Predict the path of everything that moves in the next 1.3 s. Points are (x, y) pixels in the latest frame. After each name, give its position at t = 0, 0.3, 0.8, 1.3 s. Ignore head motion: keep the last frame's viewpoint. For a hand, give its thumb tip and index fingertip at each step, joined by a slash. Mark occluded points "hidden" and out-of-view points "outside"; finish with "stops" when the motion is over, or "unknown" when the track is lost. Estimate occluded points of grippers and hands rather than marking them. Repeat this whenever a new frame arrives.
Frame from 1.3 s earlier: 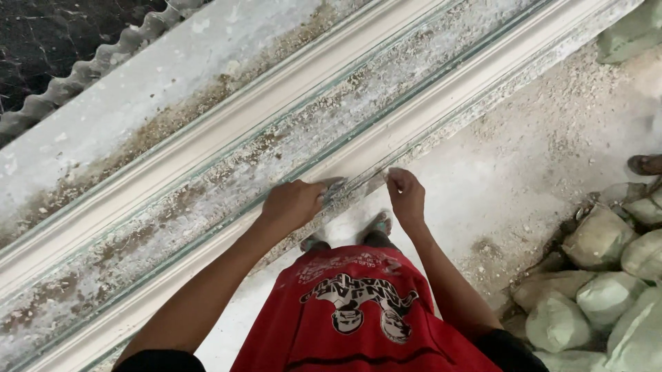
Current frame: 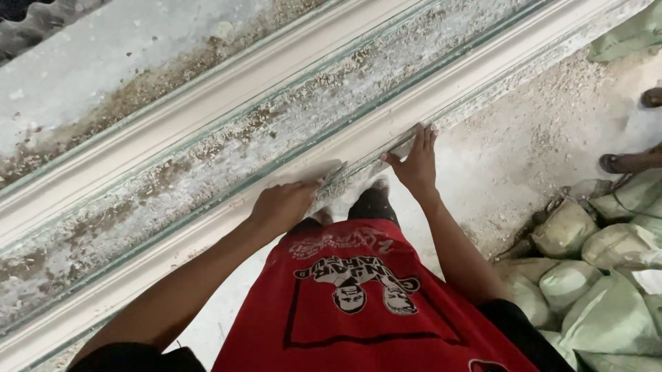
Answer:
metal scraper: (330, 181) (334, 177) (356, 169) (368, 167)
left hand: (307, 202)/(318, 189) (312, 200)/(323, 185) (339, 177)/(342, 174) (344, 180)/(357, 167)

